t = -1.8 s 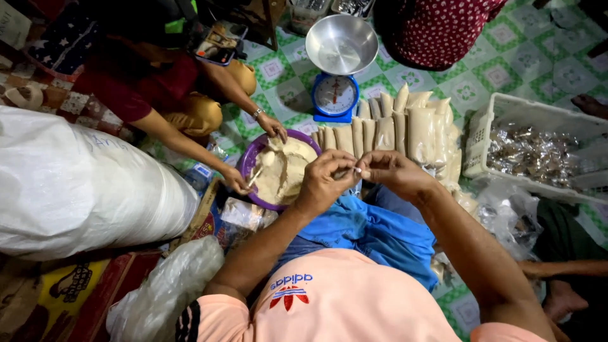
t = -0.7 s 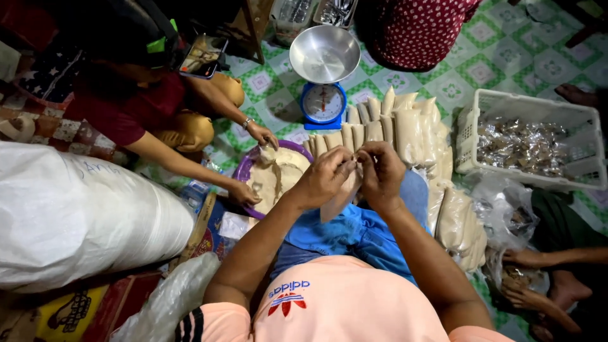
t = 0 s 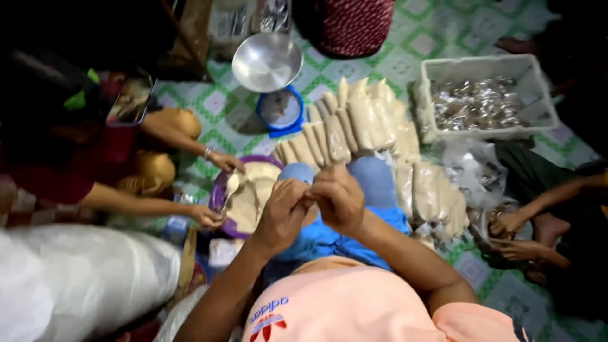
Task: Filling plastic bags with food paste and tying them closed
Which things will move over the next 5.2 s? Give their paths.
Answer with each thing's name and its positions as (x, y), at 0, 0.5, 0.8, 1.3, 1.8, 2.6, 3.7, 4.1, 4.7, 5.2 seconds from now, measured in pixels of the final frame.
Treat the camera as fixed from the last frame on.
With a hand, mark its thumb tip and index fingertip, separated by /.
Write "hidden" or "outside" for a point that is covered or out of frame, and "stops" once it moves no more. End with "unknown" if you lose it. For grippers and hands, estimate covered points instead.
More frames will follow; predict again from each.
tied plastic bag of beige paste: (310, 211) (306, 196) (323, 189) (442, 207) (430, 276) (417, 263) (404, 253) hidden hidden hidden
left hand: (312, 194)/(314, 201) (271, 151)/(280, 162) (270, 154)/(275, 160) (359, 174)/(359, 169) (310, 165)/(310, 157) (338, 177)/(337, 169) (318, 172)/(314, 164) (262, 164)/(260, 158) (201, 188)/(196, 179) (231, 218)/(232, 214)
right hand: (305, 187)/(306, 188) (318, 243)/(314, 183) (379, 251)/(357, 185) (442, 213)/(474, 208) (446, 279)/(451, 278) (434, 269)/(433, 261) (400, 265)/(410, 249) (440, 261)/(448, 256) (452, 212)/(463, 203) (427, 192)/(437, 180)

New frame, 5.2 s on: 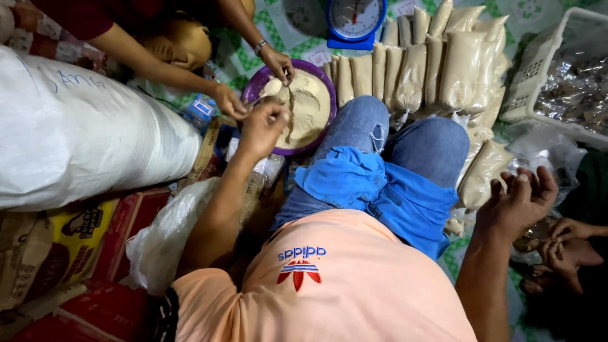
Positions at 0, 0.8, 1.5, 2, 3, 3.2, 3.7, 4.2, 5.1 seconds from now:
left hand: (287, 119)/(288, 115) (283, 160)/(284, 157) (290, 167)/(288, 170) (297, 170)/(293, 175) (293, 172)/(293, 175) (293, 172)/(294, 172) (293, 166)/(293, 172) (294, 174)/(292, 176) (295, 167)/(295, 173)
right hand: (522, 178)/(544, 170) (482, 126)/(470, 102) (489, 126)/(474, 103) (482, 128)/(470, 104) (479, 129)/(470, 103) (479, 128)/(471, 103) (480, 128)/(472, 102) (481, 129)/(473, 103) (472, 132)/(472, 125)

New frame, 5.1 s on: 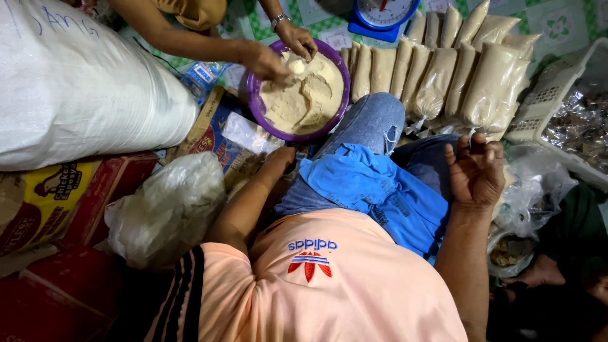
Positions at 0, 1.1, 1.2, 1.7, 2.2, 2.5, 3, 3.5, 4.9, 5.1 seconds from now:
left hand: (292, 156)/(291, 161) (287, 163)/(285, 164) (289, 159)/(285, 162) (288, 142)/(286, 144) (271, 143)/(270, 141) (257, 149)/(258, 149) (276, 156)/(277, 159) (284, 149)/(286, 155) (248, 148)/(247, 145) (246, 133)/(240, 129)
right hand: (491, 156)/(493, 150) (489, 151)/(488, 148) (488, 148)/(487, 143) (435, 151)/(434, 143) (369, 76)/(373, 66) (355, 67)/(359, 60) (352, 73)/(354, 65) (361, 76)/(363, 71) (370, 76)/(367, 73) (370, 80)/(368, 77)

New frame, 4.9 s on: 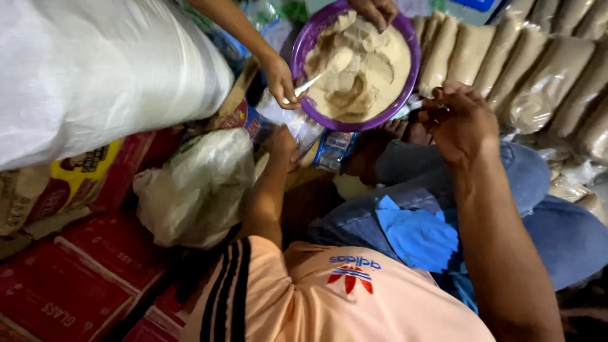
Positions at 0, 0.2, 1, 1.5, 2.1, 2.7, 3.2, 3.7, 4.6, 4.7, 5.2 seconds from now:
empty clear plastic bag: hidden hidden (288, 126) (278, 144) (296, 153) (384, 148) (392, 140) (405, 147) (385, 189) (380, 195) (426, 198)
left hand: (288, 137)/(287, 134) (287, 120)/(281, 114) (284, 130)/(282, 124) (282, 133)/(273, 131) (274, 128)/(292, 108) (320, 141)/(315, 110) (317, 126)/(304, 79) (312, 124)/(314, 79) (322, 147)/(315, 124) (371, 153)/(370, 123) (415, 156)/(413, 157)
right hand: (454, 89)/(451, 84) (453, 93)/(451, 89) (452, 88)/(448, 80) (421, 99)/(419, 92) (344, 156)/(333, 83) (447, 121)/(458, 115) (501, 109)/(507, 113) (531, 121)/(521, 119) (461, 144)/(452, 156) (429, 154)/(430, 163) (434, 169)/(434, 164)

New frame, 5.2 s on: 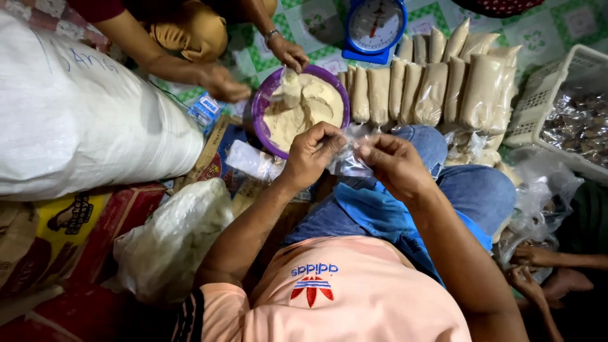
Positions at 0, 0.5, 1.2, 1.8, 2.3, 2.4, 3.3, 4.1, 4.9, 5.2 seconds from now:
empty clear plastic bag: (350, 155) (337, 160) (331, 167) (327, 172) (257, 177) (253, 169) (271, 69) stops
open plastic bag of beige paste: (290, 87) (290, 87) (290, 87) (290, 87) (290, 87) (290, 87) (306, 69) (340, 79) outside outside
left hand: (344, 139)/(344, 141) (340, 152)/(331, 152) (321, 151)/(319, 154) (322, 177)/(323, 179) (234, 162)/(239, 165) (235, 160)/(235, 163) (299, 61)/(299, 66) (328, 82)/(308, 75) outside outside
right hand: (362, 148)/(362, 146) (340, 166)/(351, 161) (349, 166)/(345, 167) (345, 192)/(340, 169) (319, 169)/(314, 153) (329, 159)/(327, 141) (373, 142)/(379, 120) (293, 118)/(310, 82) (401, 89)/(410, 74) (382, 93)/(385, 84)

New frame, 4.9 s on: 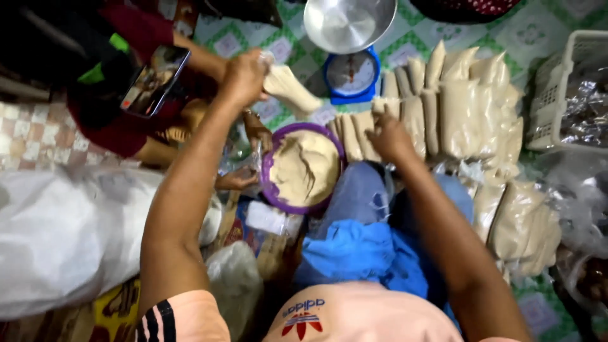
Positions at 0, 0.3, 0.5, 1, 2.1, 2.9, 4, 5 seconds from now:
open plastic bag of beige paste: (288, 88) (323, 5) outside (303, 67) (243, 178) (299, 172) (248, 182) (340, 156)
left hand: (264, 66)/(262, 65) outside outside (286, 53)/(287, 51) (274, 179)/(293, 177) (315, 204)/(322, 205) (259, 181)/(250, 165) (319, 160)/(323, 127)
right hand: (368, 134)/(376, 116) (353, 141)/(355, 130) (347, 139)/(353, 132) (321, 125)/(336, 69) (295, 184)/(311, 165) (320, 175)/(323, 172) (305, 188)/(304, 172) (318, 169)/(314, 145)

